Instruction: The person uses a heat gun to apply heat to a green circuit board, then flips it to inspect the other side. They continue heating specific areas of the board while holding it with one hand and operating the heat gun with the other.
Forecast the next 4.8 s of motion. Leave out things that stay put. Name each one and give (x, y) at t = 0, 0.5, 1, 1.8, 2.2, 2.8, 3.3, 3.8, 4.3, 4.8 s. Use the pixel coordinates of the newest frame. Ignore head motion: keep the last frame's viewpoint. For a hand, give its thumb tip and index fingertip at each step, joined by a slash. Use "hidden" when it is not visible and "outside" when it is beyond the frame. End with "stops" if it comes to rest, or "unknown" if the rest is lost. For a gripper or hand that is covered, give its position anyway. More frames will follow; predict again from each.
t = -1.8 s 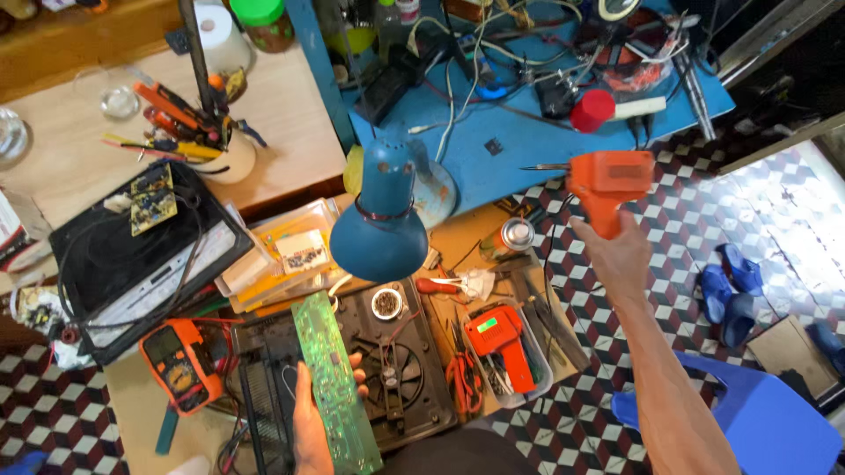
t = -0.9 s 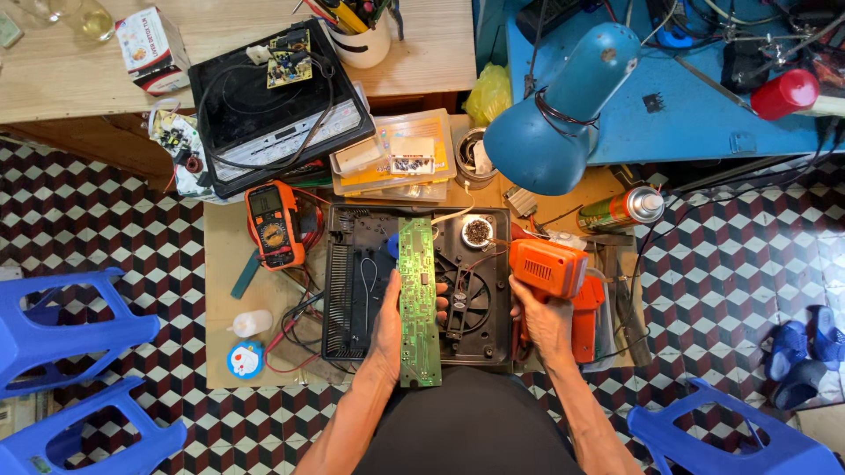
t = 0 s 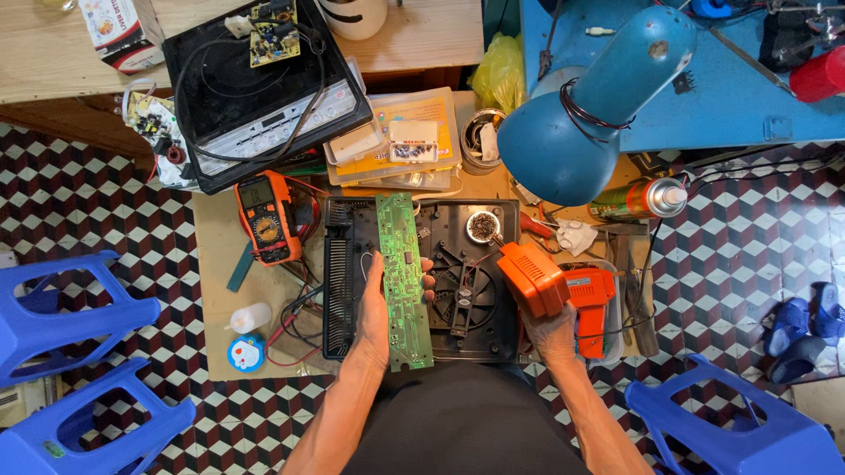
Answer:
long green circuit board: (403, 281) (404, 281) (402, 285) (406, 284) (424, 269) (449, 269) (451, 269) (453, 267) (449, 263) (466, 247)
orange soldering heat gun: (533, 280) (539, 271) (539, 275) (543, 272) (575, 312) (589, 317) (588, 313) (602, 318) (610, 323) (623, 332)
left hand: (373, 256)/(416, 255) (376, 253)/(418, 251) (375, 256)/(416, 253) (380, 255)/(423, 256) (398, 243)/(451, 254) (420, 240)/(479, 261) (425, 237)/(481, 259) (425, 237)/(475, 246) (438, 246)/(459, 248) (476, 275)/(443, 229)
right hand: (524, 298)/(520, 282) (521, 288)/(521, 262) (527, 298)/(515, 276) (516, 293)/(516, 275) (532, 325)/(550, 298) (535, 331)/(537, 313) (538, 325)/(539, 309) (552, 327)/(548, 315) (560, 330)/(563, 316) (574, 335)/(584, 315)

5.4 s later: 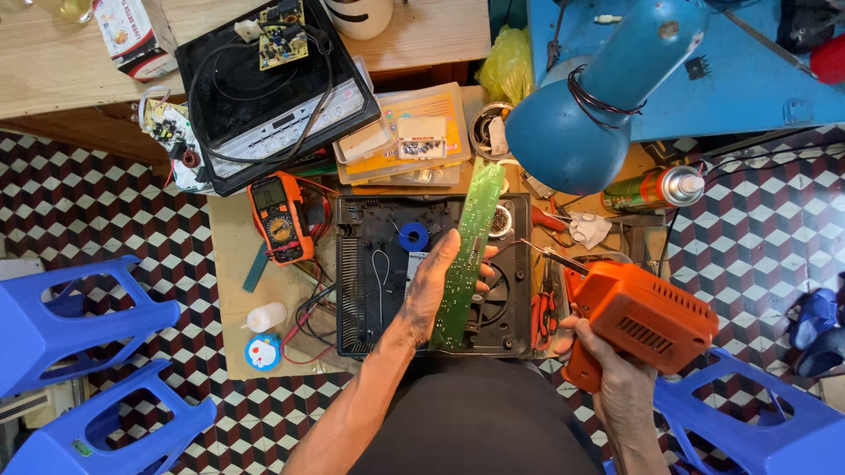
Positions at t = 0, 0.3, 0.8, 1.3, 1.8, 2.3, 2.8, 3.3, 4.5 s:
orange soldering heat gun: (638, 318) (617, 302) (608, 297) (607, 294) (605, 292) (606, 290) (606, 290) (606, 289) (616, 293)
left hand: (448, 234)/(481, 238) (450, 232)/(506, 249) (449, 232)/(501, 239) (450, 235)/(504, 247) (449, 233)/(500, 240) (449, 232)/(501, 243) (450, 233)/(500, 241) (454, 228)/(509, 247) (453, 227)/(498, 235)
right hand: (585, 328)/(592, 305) (566, 315)/(568, 304) (559, 312)/(561, 300) (558, 309)/(560, 297) (557, 309)/(558, 296) (557, 305)/(561, 295) (556, 305)/(560, 289) (556, 304)/(562, 289) (566, 306)/(570, 291)

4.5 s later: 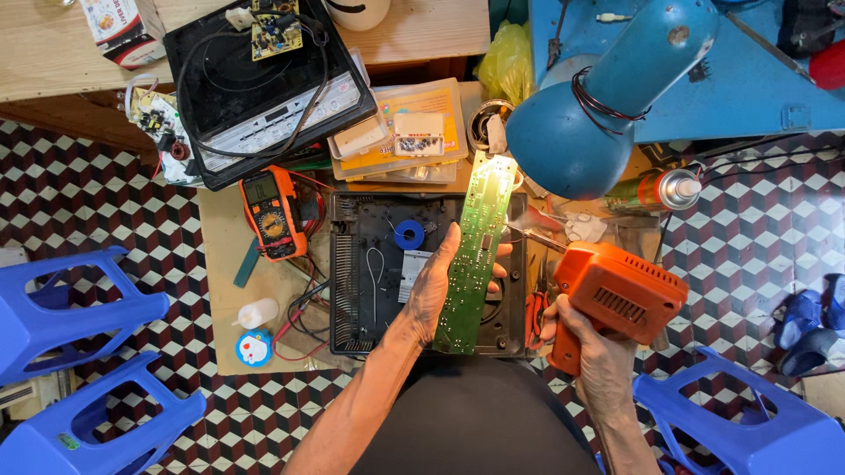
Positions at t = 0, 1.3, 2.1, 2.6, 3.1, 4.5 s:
long green circuit board: (475, 253) (488, 251) (489, 254) (490, 244) (451, 271) (515, 312)
orange soldering heat gun: (615, 294) (636, 317) (637, 322) (636, 320) (628, 319) (630, 276)
left hand: (450, 227)/(496, 234) (495, 281)/(474, 239) (496, 288)/(479, 246) (487, 276)/(479, 247) (431, 254)/(467, 250) (502, 315)/(498, 270)
right hand: (565, 307)/(568, 291) (589, 322)/(588, 307) (591, 325)/(591, 310) (591, 324)/(589, 312) (583, 329)/(580, 315) (591, 289)/(585, 266)

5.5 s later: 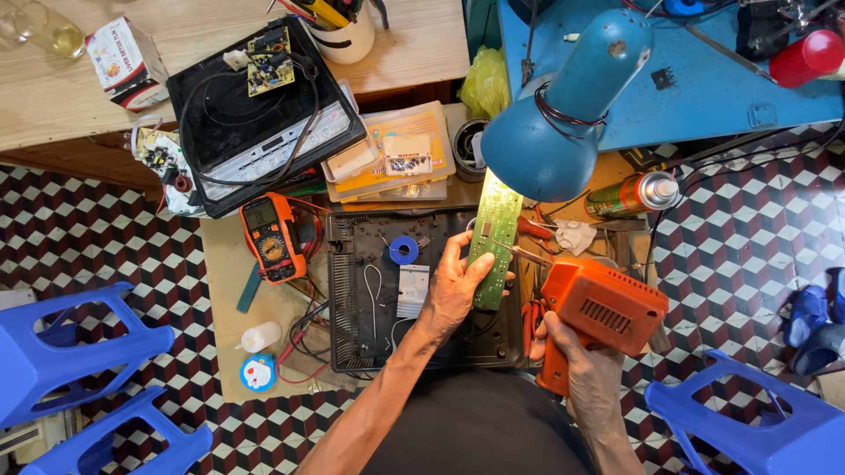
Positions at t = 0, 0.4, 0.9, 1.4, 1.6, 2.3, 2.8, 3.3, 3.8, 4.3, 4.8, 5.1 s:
long green circuit board: (496, 231) (482, 214) (477, 214) (478, 216) (477, 216) (478, 218) stops
orange soldering heat gun: (599, 307) (586, 302) (579, 300) (571, 294) stops
left hand: (489, 256)/(484, 234) (482, 264)/(475, 233) (477, 267)/(468, 240) (477, 271)/(466, 244) (476, 270)/(466, 243) (478, 270)/(467, 243) (478, 272)/(467, 243) (479, 272)/(469, 246) stops
right hand: (550, 321)/(554, 304) (540, 317)/(544, 300) (532, 315)/(538, 304) stops

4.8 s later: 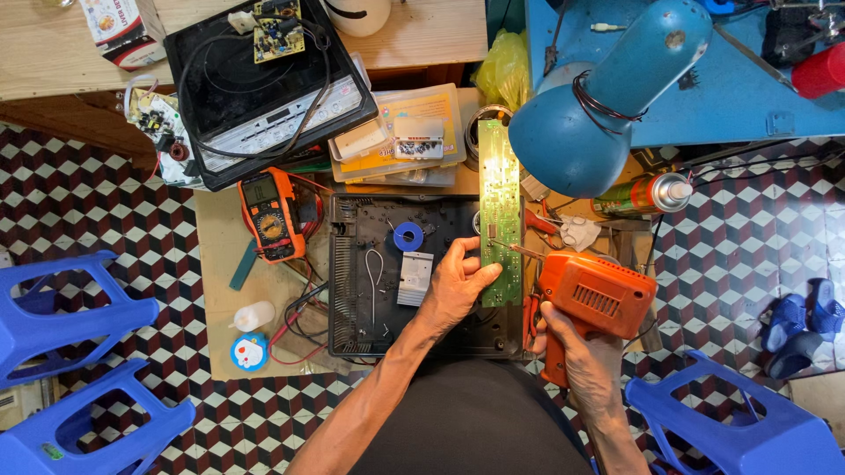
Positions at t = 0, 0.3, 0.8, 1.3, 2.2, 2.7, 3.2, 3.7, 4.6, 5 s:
long green circuit board: (499, 212) (502, 214) (495, 213) (415, 228) (367, 205) (353, 212) (389, 223) (410, 216) (410, 234) (409, 235)
orange soldering heat gun: (594, 297) (593, 297) (605, 307) (637, 340) (601, 357) stops
left hand: (496, 268)/(488, 243) (496, 268)/(488, 244) (492, 266)/(486, 249) (420, 280)/(416, 263) (382, 283)/(384, 249) (346, 274)/(353, 240) (375, 270)/(380, 239) (370, 264)/(362, 226) (372, 252)/(367, 239) (364, 249)/(353, 220)
right hand: (548, 312)/(550, 303) (549, 312)/(550, 303) (559, 315)/(564, 301) (614, 354)/(637, 348) (587, 376)/(616, 360) (582, 376)/(608, 358) (583, 372)/(606, 365) stops

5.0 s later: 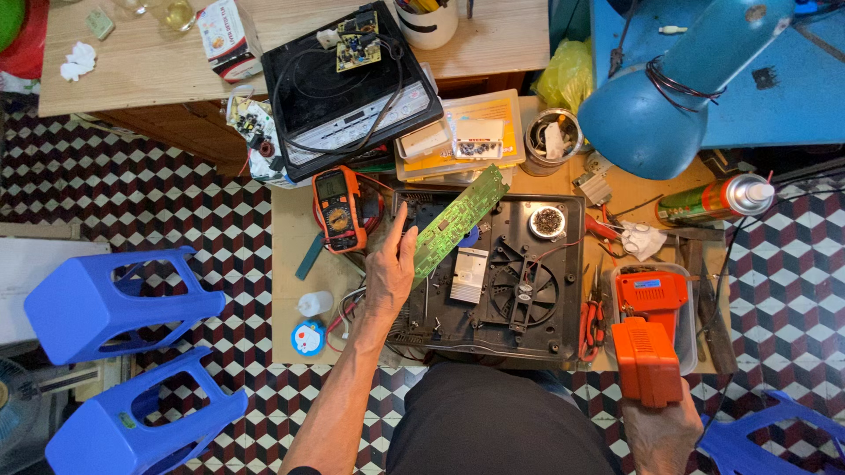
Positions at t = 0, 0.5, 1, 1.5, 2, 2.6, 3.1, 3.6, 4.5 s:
long green circuit board: (453, 224) (505, 236) (475, 251) (465, 258) (462, 261) (483, 256) (455, 245) (504, 233) (502, 243)
orange soldering heat gun: (644, 360) (653, 348) (645, 310) (641, 309) (790, 250) (823, 167) (810, 355) (721, 426) (662, 370)
left hand: (410, 234)/(402, 208) (453, 259)/(463, 248) (439, 286)/(445, 274) (449, 297)/(450, 283) (450, 294)/(445, 283) (465, 303)/(459, 288) (445, 292)/(442, 277) (508, 268)/(504, 257) (416, 308)/(410, 312)
right hand: (628, 383)/(651, 376) (623, 351)/(609, 348) (627, 315)/(613, 324) (629, 319)/(619, 333) (759, 279)/(752, 294) (799, 200)/(794, 217) (761, 358)/(738, 344) (682, 422)/(666, 420) (613, 377)/(614, 367)

